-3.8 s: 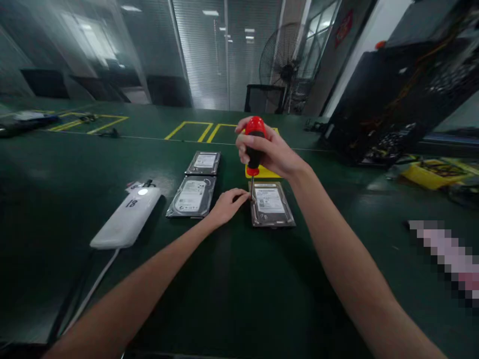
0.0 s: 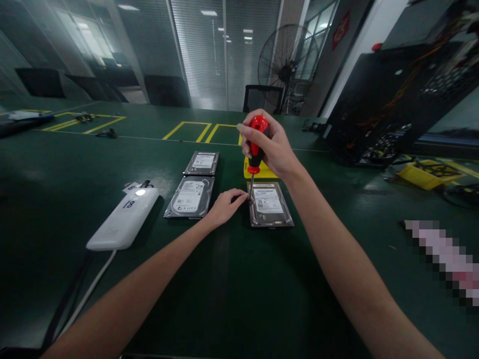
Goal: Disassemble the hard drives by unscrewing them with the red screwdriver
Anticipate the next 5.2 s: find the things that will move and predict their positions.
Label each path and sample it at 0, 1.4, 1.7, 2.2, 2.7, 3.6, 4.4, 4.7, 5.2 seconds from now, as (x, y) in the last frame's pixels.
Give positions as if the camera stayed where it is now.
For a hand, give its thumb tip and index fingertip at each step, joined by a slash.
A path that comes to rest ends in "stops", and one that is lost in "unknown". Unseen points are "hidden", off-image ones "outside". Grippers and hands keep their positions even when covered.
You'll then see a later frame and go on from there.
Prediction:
right hand: (241, 127)/(242, 128) (238, 134)/(237, 129) (242, 134)/(233, 126) (243, 130)/(236, 122) (248, 119)/(247, 123) (245, 132)/(244, 124) (245, 125)/(239, 127) (247, 119)/(246, 129) (244, 120)/(246, 129)

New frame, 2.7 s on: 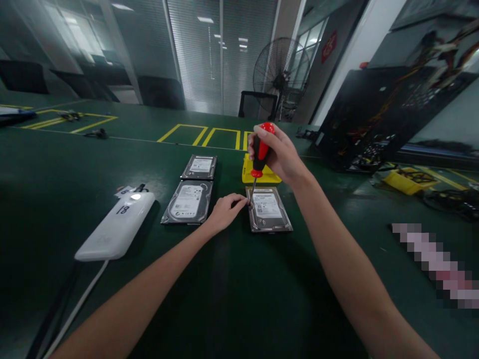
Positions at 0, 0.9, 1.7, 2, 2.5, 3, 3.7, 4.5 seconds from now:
right hand: (257, 128)/(253, 131) (255, 141)/(251, 132) (255, 134)/(246, 134) (257, 128)/(252, 137) (254, 129)/(253, 137) (248, 134)/(246, 135) (257, 127)/(255, 136) (261, 128)/(245, 132)

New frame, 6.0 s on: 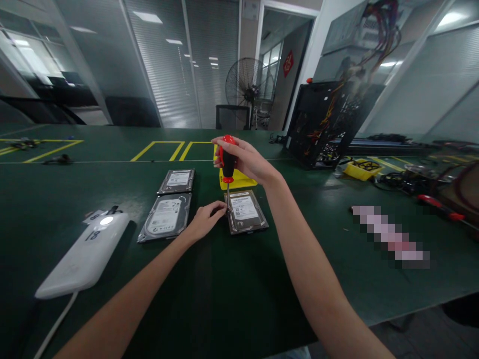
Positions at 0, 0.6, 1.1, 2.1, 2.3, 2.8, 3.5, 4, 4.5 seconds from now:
left hand: (224, 209)/(227, 211) (234, 236)/(224, 191) (233, 238)/(224, 191) (234, 240)/(226, 193) (234, 228)/(228, 194) (234, 229)/(228, 195) (234, 225)/(228, 195) (235, 228)/(227, 194) (232, 222)/(227, 196)
right hand: (221, 144)/(214, 144) (215, 150)/(216, 147) (214, 148)/(219, 145) (213, 149)/(218, 147) (212, 149)/(217, 146) (211, 150)/(218, 147) (213, 149)/(218, 146) (212, 147)/(217, 143) (212, 154)/(214, 148)

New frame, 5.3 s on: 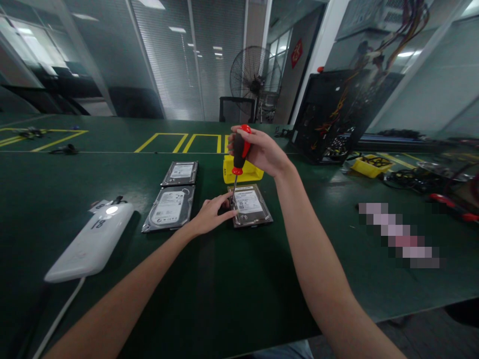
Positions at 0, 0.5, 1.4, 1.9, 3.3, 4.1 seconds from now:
right hand: (238, 132)/(231, 130) (230, 126)/(218, 133) (246, 116)/(229, 136) (234, 118)/(229, 128) (227, 125)/(227, 127) (223, 125)/(230, 127)

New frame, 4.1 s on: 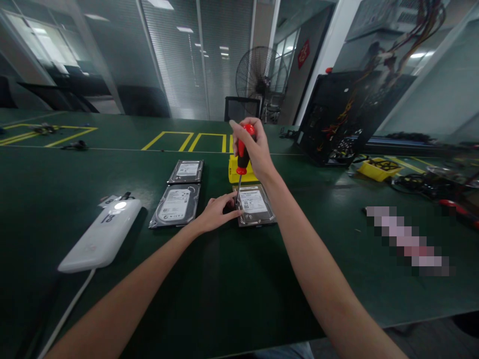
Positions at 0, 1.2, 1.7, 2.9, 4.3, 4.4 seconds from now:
right hand: (233, 125)/(239, 127) (237, 123)/(228, 126) (235, 126)/(236, 131) (238, 123)/(241, 132) (219, 129)/(231, 134) (219, 133)/(230, 134)

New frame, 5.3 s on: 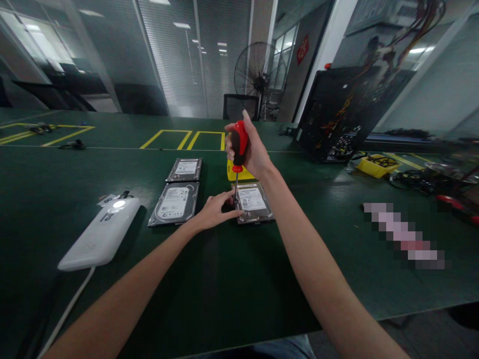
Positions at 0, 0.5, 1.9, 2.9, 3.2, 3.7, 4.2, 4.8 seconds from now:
left hand: (240, 212)/(236, 190) (240, 212)/(237, 191) (239, 212)/(237, 191) (240, 212)/(236, 191) (240, 211)/(236, 191) (236, 203)/(234, 190) (234, 201)/(231, 200) (233, 200)/(231, 199)
right hand: (239, 116)/(220, 124) (243, 116)/(221, 133) (241, 118)/(225, 129) (247, 112)/(227, 129) (245, 113)/(227, 130) (249, 110)/(228, 126) (248, 107)/(227, 124) (253, 106)/(229, 123)

